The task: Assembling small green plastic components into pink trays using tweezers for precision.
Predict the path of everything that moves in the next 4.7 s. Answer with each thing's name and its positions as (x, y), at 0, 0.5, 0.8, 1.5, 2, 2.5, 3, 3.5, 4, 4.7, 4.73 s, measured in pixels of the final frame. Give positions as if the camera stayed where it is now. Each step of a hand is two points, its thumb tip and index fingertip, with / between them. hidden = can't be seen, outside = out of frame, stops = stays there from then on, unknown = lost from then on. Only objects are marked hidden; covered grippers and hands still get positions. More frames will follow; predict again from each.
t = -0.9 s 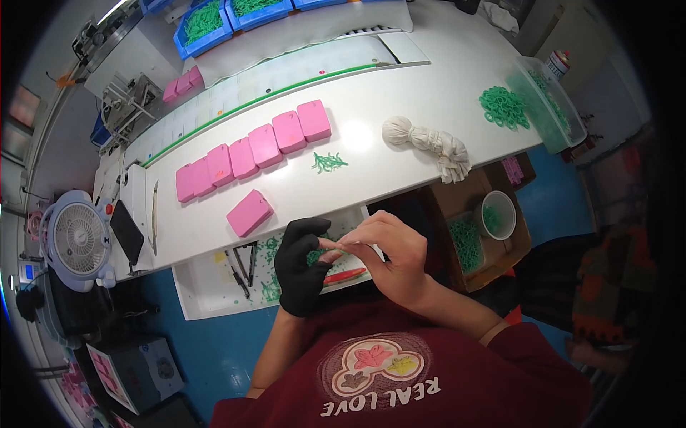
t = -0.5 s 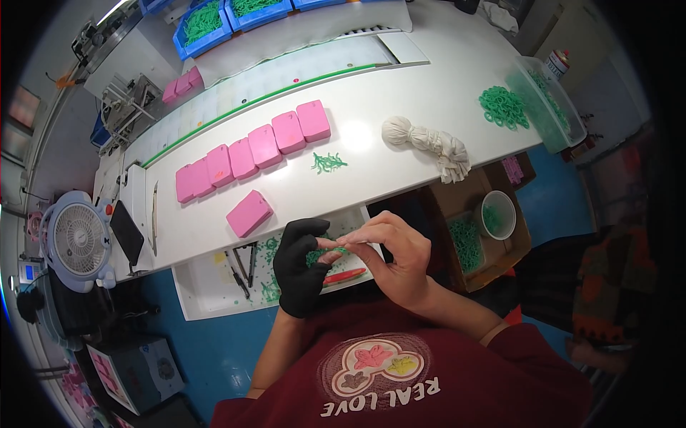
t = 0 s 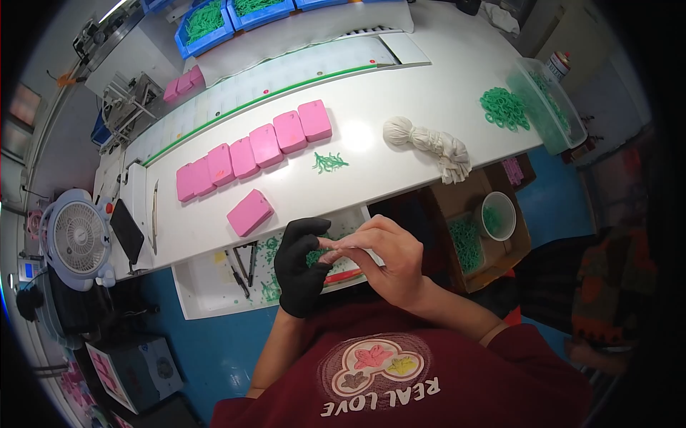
left hand: (339, 255)/(334, 244) (341, 254)/(335, 245) (342, 254)/(334, 245) (329, 247)/(321, 241) (332, 247)/(322, 241) (332, 248)/(321, 244) (333, 248)/(322, 243) (334, 248)/(324, 243) (333, 249)/(323, 246) stops
right hand: (345, 248)/(341, 239) (348, 252)/(336, 241) (348, 249)/(345, 242) (348, 244)/(351, 237) (348, 241)/(348, 234) (343, 244)/(345, 237) (344, 243)/(346, 237) (342, 244)/(344, 239) (342, 244)/(343, 240) (352, 239)/(353, 234) (353, 237)/(354, 232)

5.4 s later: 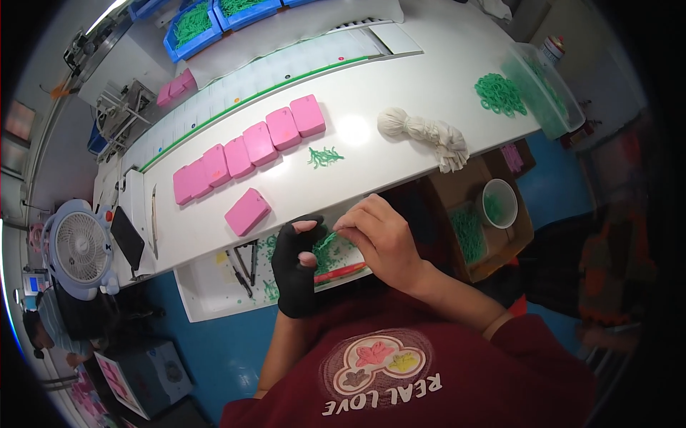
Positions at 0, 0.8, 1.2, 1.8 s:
small green plastic piece: (329, 236) (317, 244) stops
thin metal hand tool: (340, 238) (336, 240) (326, 240) (325, 242)
right hand: (343, 232)/(346, 227) (342, 239)/(340, 232) (340, 245)/(339, 238) (338, 246)/(338, 240)

